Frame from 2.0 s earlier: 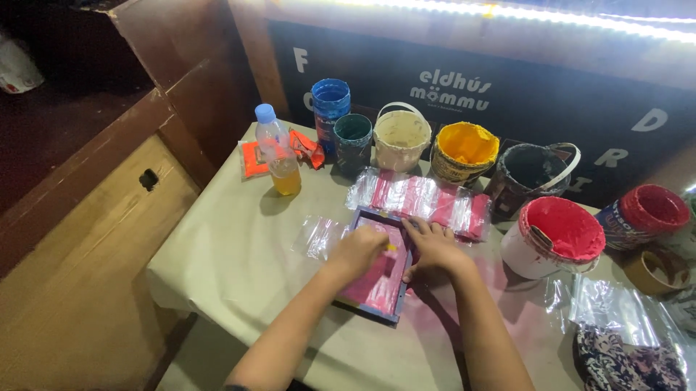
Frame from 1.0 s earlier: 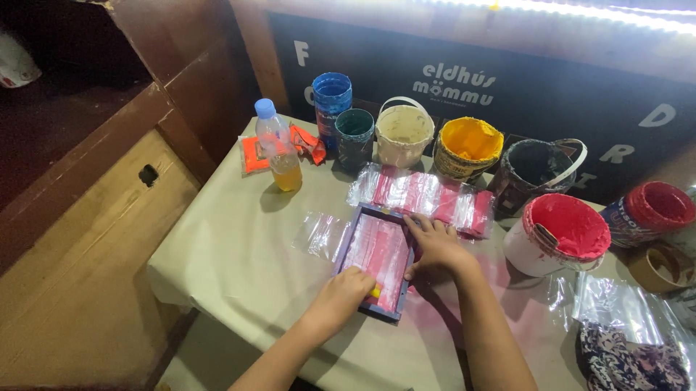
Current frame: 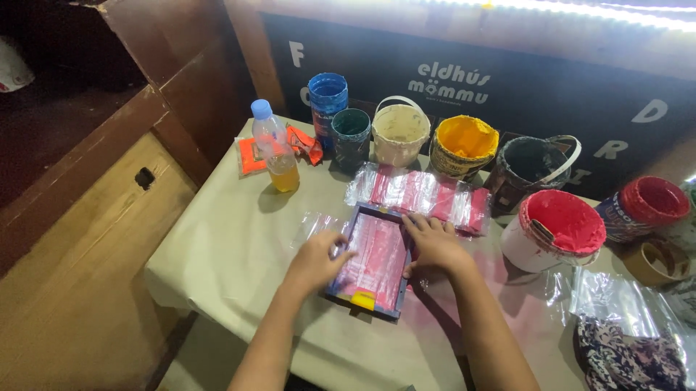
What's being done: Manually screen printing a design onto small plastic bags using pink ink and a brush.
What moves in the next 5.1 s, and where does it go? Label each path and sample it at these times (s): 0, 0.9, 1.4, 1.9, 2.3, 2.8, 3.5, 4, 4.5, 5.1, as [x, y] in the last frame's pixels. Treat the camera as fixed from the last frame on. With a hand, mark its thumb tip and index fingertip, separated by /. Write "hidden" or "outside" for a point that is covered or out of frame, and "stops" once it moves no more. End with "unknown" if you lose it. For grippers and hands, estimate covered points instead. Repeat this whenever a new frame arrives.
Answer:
blue screen printing frame: [372, 260] [375, 260] [375, 258] [375, 258] [375, 257] [376, 258] [375, 257] [373, 256] [336, 241] [339, 249]
left hand: [354, 257]/[347, 246] [353, 249]/[349, 231] [352, 248]/[349, 231] [350, 247]/[347, 231] [351, 248]/[349, 231] [349, 248]/[346, 232] [350, 248]/[347, 232] [350, 247]/[348, 230] [311, 229]/[308, 215] [316, 237]/[314, 221]
right hand: [404, 284]/[403, 218] [429, 264]/[429, 264] stops

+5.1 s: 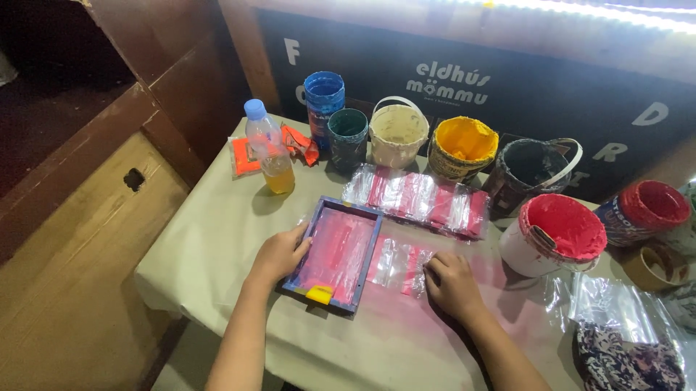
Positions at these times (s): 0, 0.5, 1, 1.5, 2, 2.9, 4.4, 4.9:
left hand: [312, 241]/[310, 224] [313, 241]/[311, 223] [312, 239]/[310, 223] [310, 240]/[309, 223] [311, 240]/[310, 223] [311, 239]/[309, 224] [308, 303]/[312, 281] [306, 298]/[308, 281]
right hand: [428, 273]/[427, 271] [426, 272]/[428, 272] [427, 272]/[428, 271] [428, 272]/[429, 271] [427, 272]/[428, 270] [429, 274]/[428, 271] [405, 243]/[400, 238] [394, 252]/[394, 253]

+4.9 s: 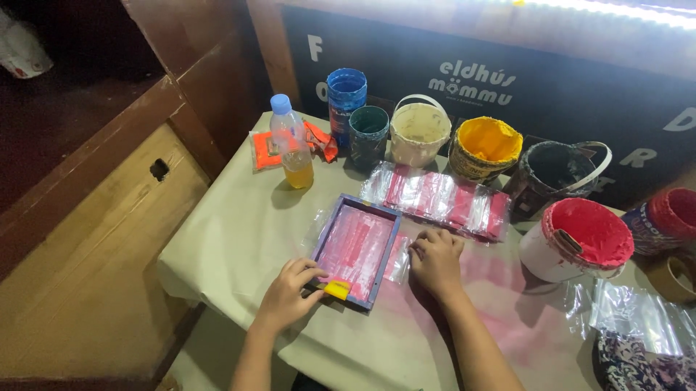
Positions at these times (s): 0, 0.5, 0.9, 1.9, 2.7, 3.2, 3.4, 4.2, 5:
small yellow squeegee: [337, 289] [337, 289] [337, 287] [362, 225] [346, 270] [357, 211] [363, 215] [346, 276] [352, 216]
left hand: [323, 292]/[326, 276] [325, 290]/[327, 275] [332, 296]/[334, 277] [357, 231]/[359, 229] [337, 274]/[346, 272] [351, 217]/[357, 213] [355, 216]/[363, 213] [337, 277]/[342, 281] [350, 216]/[353, 218]
right hand: [412, 250]/[411, 252] [413, 250]/[412, 252] [404, 248]/[404, 237] [369, 271]/[388, 229] stops

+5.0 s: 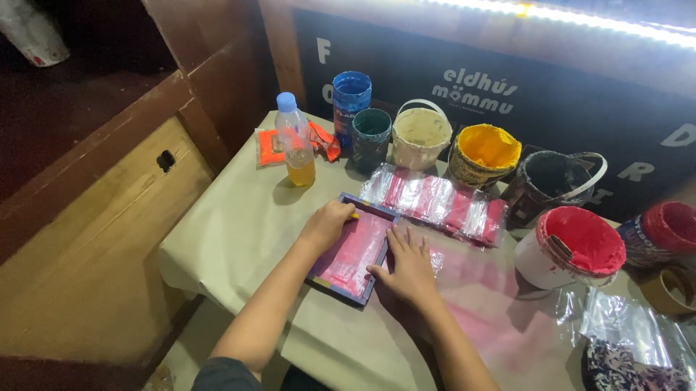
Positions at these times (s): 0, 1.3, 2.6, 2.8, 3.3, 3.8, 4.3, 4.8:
small yellow squeegee: [351, 215] [346, 208] [343, 270] [349, 274] [340, 239] [360, 228] [342, 270] [360, 211]
left hand: [350, 215]/[353, 217] [346, 211]/[346, 207] [345, 278]/[338, 276] [351, 282]/[345, 278] [340, 246]/[336, 242] [357, 229]/[356, 230] [337, 269]/[338, 272] [356, 213]/[358, 216]

